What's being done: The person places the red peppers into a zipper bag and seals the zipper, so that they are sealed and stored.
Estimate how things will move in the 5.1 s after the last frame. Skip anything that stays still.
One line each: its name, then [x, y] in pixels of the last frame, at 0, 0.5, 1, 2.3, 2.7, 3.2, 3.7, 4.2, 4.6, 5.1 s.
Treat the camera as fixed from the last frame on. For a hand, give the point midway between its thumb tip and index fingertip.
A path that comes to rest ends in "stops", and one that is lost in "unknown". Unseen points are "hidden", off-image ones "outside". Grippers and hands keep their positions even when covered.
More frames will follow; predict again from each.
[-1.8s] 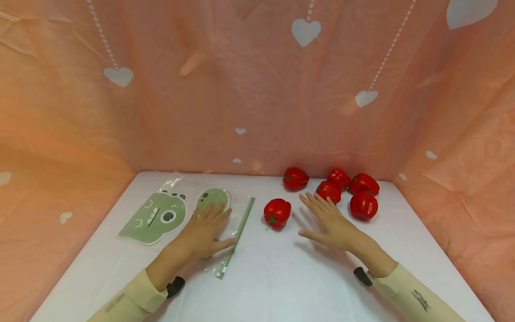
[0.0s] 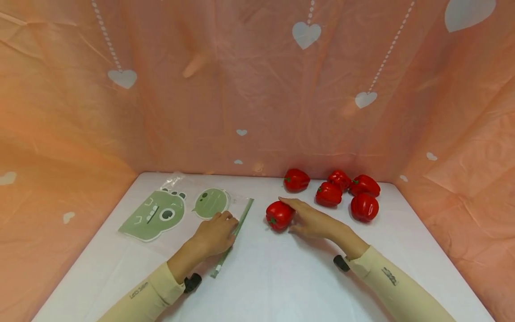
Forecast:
clear zipper bag with green dinosaur print: [189, 219] [186, 216] [189, 216] [197, 219] stops
red bell pepper: [280, 216] [279, 220] [277, 222] [260, 213] [259, 216] [259, 217] [253, 217] [248, 218] [245, 218] [241, 218]
left hand: [232, 231] [224, 230] [227, 230] [235, 230] [235, 223] [233, 217] stops
right hand: [282, 215] [285, 218] [283, 224] [264, 220] [263, 223] [263, 223] [258, 220] [254, 220] [251, 219] [246, 219]

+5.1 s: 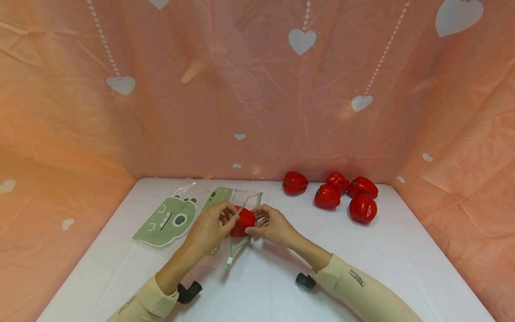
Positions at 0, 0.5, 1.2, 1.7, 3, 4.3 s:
red bell pepper: [241, 222] [238, 222] [226, 221] stops
right hand: [245, 222] [243, 222] [244, 221] [260, 220] [318, 204] [328, 196]

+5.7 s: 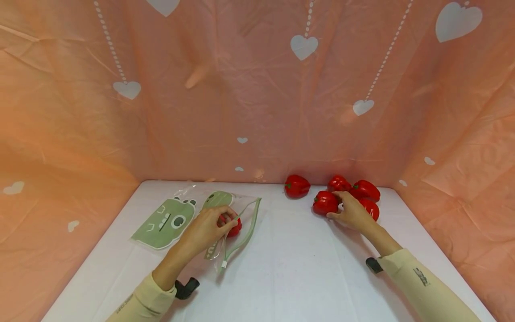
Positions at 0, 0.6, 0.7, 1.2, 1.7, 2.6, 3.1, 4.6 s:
red bell pepper: [326, 203] [316, 210] [313, 211] [298, 215] [284, 219] [260, 226] [253, 227] [244, 229]
right hand: [327, 205] [316, 211] [314, 212] [299, 216] [285, 220] [261, 227] [254, 227] [246, 227]

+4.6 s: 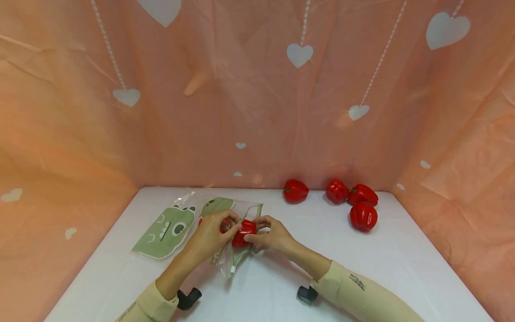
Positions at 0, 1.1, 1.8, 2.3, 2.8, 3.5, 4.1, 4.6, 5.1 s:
red bell pepper: [220, 227] [209, 225] [197, 230] stops
red bell pepper: [243, 233] [239, 236] [232, 245] stops
right hand: [246, 231] [240, 233] [244, 234] [262, 225] [277, 214] [296, 196] [298, 190] [296, 189] [296, 194]

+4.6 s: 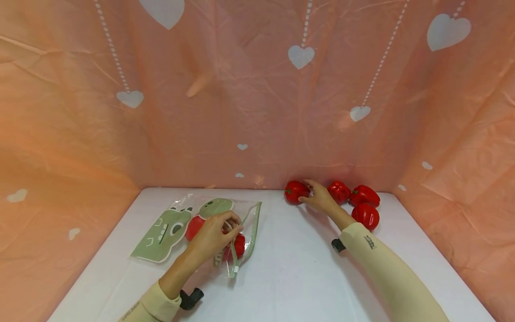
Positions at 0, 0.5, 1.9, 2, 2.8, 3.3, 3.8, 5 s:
red bell pepper: [297, 192] [294, 196] [286, 215] [285, 218] [266, 241] [261, 242] stops
right hand: [298, 190] [298, 194] [290, 216] [288, 220] [269, 242] [264, 242] [264, 243] [263, 246]

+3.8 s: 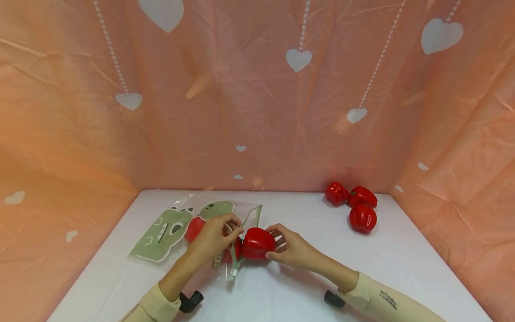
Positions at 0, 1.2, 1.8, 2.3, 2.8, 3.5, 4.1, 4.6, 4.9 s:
red bell pepper: [230, 248] [227, 248] [226, 250] [225, 250] [222, 249] [211, 246] [202, 244] [198, 241] [198, 241]
red bell pepper: [258, 244] [256, 245] [257, 246] [255, 249] [250, 250] [243, 249] [235, 249] [232, 250] [232, 251]
right hand: [263, 244] [261, 247] [262, 248] [260, 250] [254, 248] [250, 249] [242, 247] stops

